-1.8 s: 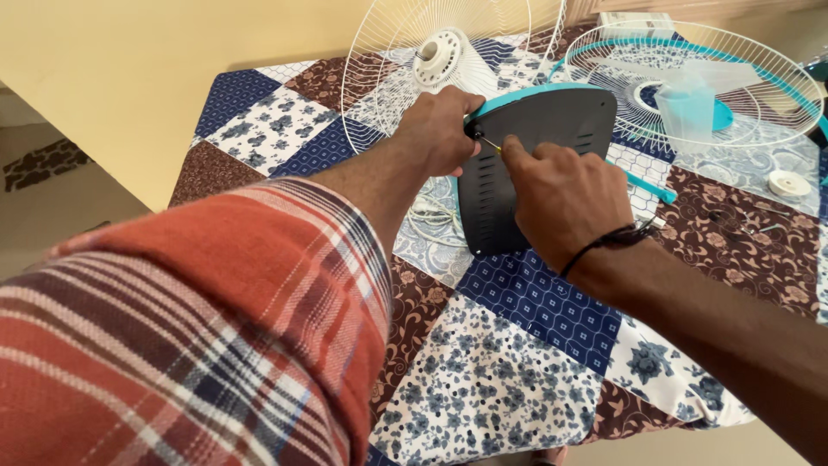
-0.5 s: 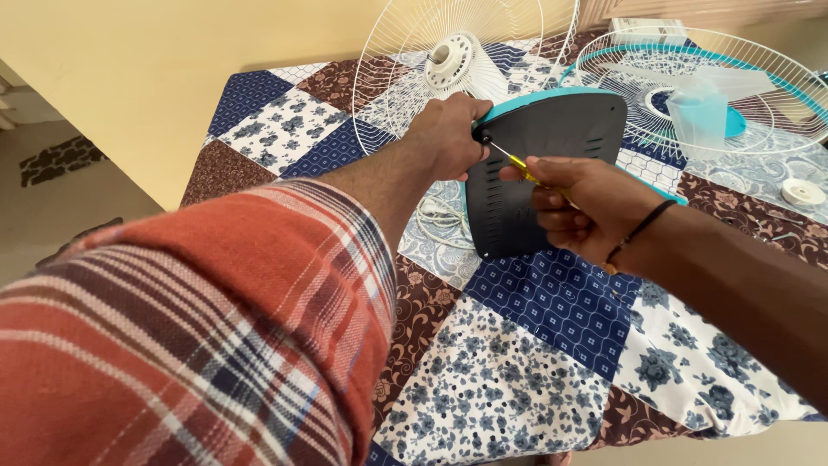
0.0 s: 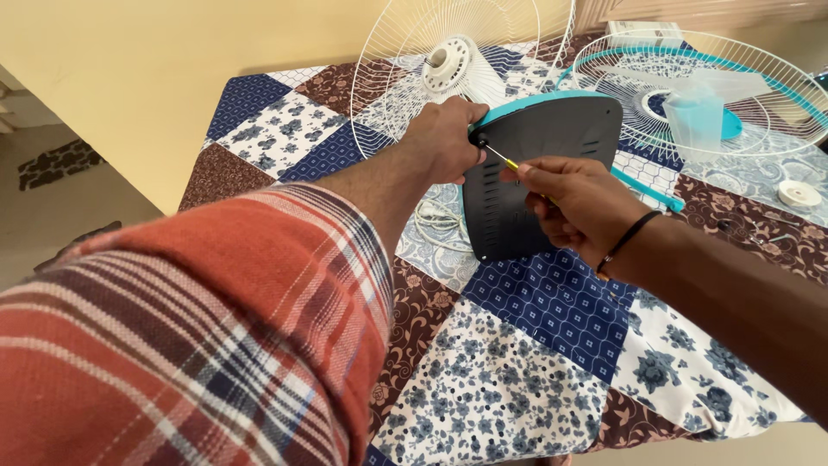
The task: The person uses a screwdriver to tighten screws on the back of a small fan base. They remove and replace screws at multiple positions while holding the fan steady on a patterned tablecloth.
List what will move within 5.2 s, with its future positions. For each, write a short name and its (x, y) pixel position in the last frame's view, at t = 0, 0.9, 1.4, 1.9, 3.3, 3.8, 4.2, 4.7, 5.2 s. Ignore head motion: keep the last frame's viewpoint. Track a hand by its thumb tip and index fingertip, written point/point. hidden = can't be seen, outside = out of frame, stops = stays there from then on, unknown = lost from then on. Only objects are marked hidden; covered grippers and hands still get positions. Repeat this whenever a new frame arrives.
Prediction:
right hand: (528, 169)/(506, 183) (517, 169)/(513, 160) (526, 167)/(506, 187) (525, 164)/(504, 182) (508, 162)/(511, 161) (526, 179)/(521, 165) (531, 161)/(506, 185) (526, 160)/(501, 188) (521, 155)/(501, 183)

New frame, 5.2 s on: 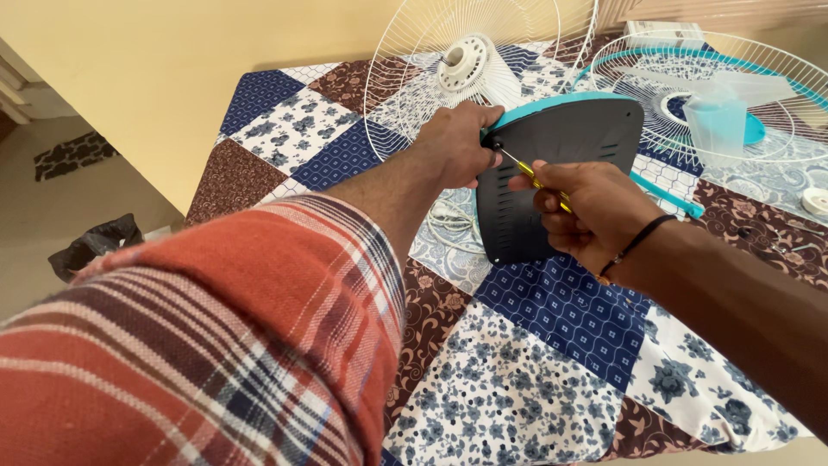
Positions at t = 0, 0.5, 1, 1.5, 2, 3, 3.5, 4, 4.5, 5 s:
yellow-handled screwdriver: (530, 172) (518, 158) (523, 174) (525, 178) (524, 175) (555, 176) (540, 188) (535, 181) (528, 177) (524, 173)
left hand: (501, 160)/(503, 111) (496, 164)/(500, 141) (500, 164)/(501, 143) (502, 166)/(500, 119) (501, 163)/(502, 139) (485, 162)/(506, 104) (490, 152)/(496, 105) (491, 156)/(487, 112) (490, 157)/(489, 115) (495, 154)/(492, 106)
right hand: (540, 160)/(518, 188) (527, 167)/(534, 178) (536, 171)/(523, 197) (543, 168)/(515, 198) (539, 163)/(516, 192) (555, 192)/(544, 189) (558, 185)/(534, 186) (550, 186)/(526, 199) (545, 180)/(518, 192) (542, 182)/(520, 192)

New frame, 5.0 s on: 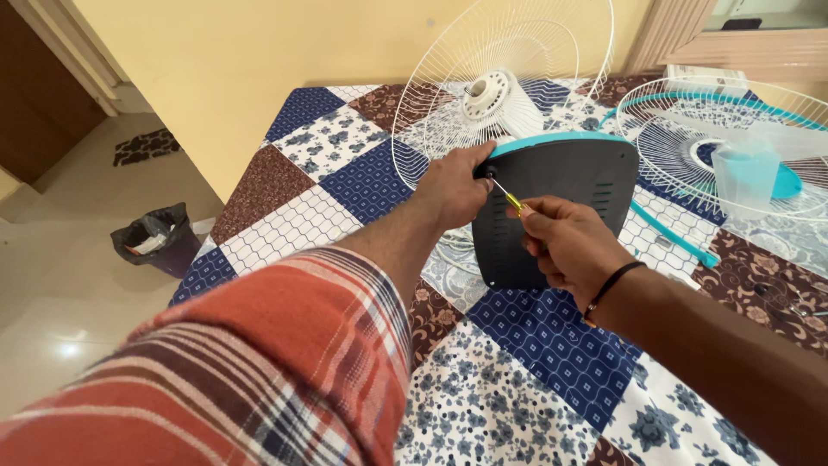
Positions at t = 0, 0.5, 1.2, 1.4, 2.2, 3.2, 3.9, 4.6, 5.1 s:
yellow-handled screwdriver: (515, 202) (514, 195) (535, 207) (529, 207) (521, 199) (533, 204) (525, 206) stops
left hand: (493, 181)/(495, 135) (488, 184)/(499, 144) (493, 180)/(501, 142) (494, 181)/(503, 143) (486, 184)/(499, 141) (481, 186)/(502, 148) (471, 192)/(497, 144) (495, 187)/(500, 146) (494, 187)/(500, 144)
right hand: (530, 212)/(510, 219) (522, 206)/(524, 214) (550, 207)/(526, 221) (547, 204)/(517, 222) (531, 209)/(517, 219) (544, 205)/(527, 224) (542, 206)/(516, 222) stops

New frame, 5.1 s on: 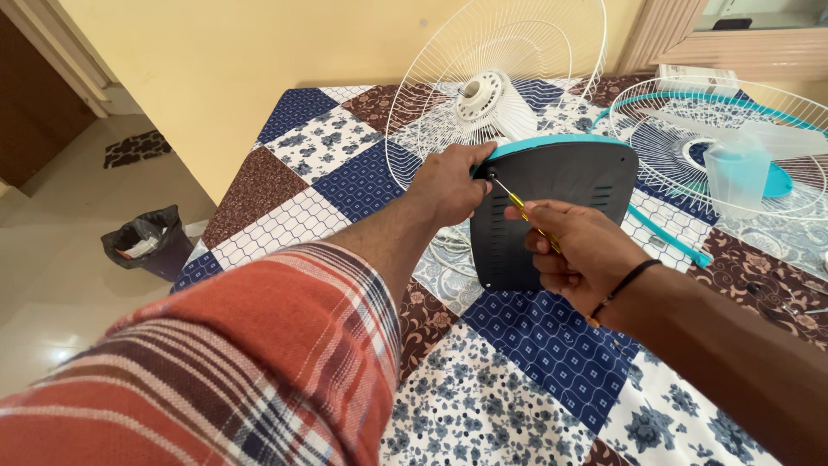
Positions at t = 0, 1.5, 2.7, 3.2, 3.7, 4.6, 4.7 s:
left hand: (487, 186)/(493, 144) (487, 183)/(494, 144) (486, 183)/(493, 146) (471, 194)/(492, 143) (486, 189)/(493, 145) (469, 194)/(497, 149) (473, 194)/(494, 146)
right hand: (537, 204)/(512, 219) (538, 201)/(512, 218) (530, 200)/(511, 209) (529, 206)/(523, 187) (543, 203)/(518, 218) (523, 210)/(519, 200) (526, 212)/(526, 201)

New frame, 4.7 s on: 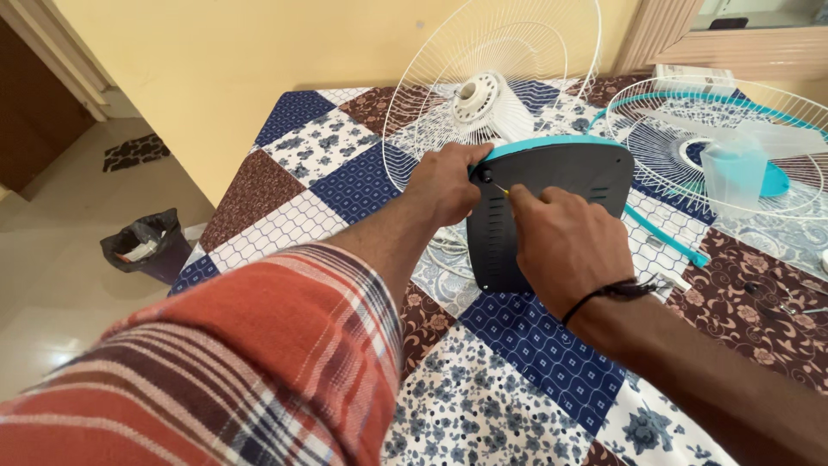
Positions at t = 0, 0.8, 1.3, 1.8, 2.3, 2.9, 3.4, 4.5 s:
yellow-handled screwdriver: (506, 193) (549, 204) (516, 203) (515, 202) (514, 198) (507, 193) (537, 188) (513, 207)
left hand: (470, 194)/(491, 146) (479, 188)/(486, 137) (482, 186)/(482, 147) (485, 184)/(485, 145) (485, 187)/(487, 148) (481, 185)/(486, 146) (476, 192)/(481, 142) (487, 187)/(481, 142)
right hand: (522, 212)/(522, 202) (572, 203)/(541, 223) (529, 207)/(506, 222) (526, 207)/(504, 220) (528, 206)/(506, 220) (517, 209)/(531, 208) (538, 196)/(538, 217) (526, 198)/(499, 217)

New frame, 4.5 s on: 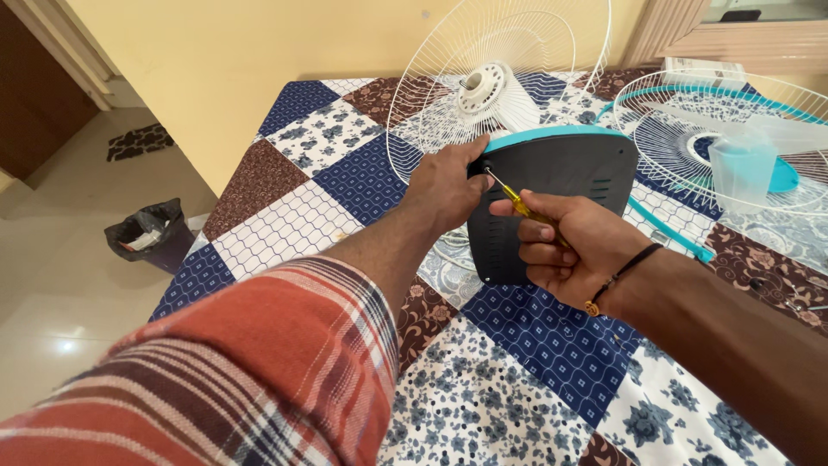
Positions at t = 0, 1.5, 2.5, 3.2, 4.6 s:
yellow-handled screwdriver: (517, 201) (508, 187) (723, 258) (669, 285) (629, 284)
left hand: (492, 180)/(487, 135) (497, 183)/(491, 138) (485, 248)/(436, 211) (507, 315)/(504, 315) (454, 169)/(457, 164)
right hand: (531, 191)/(503, 211) (516, 200)/(536, 212) (715, 276)/(738, 266) (664, 322)/(656, 297) (511, 175)/(507, 163)

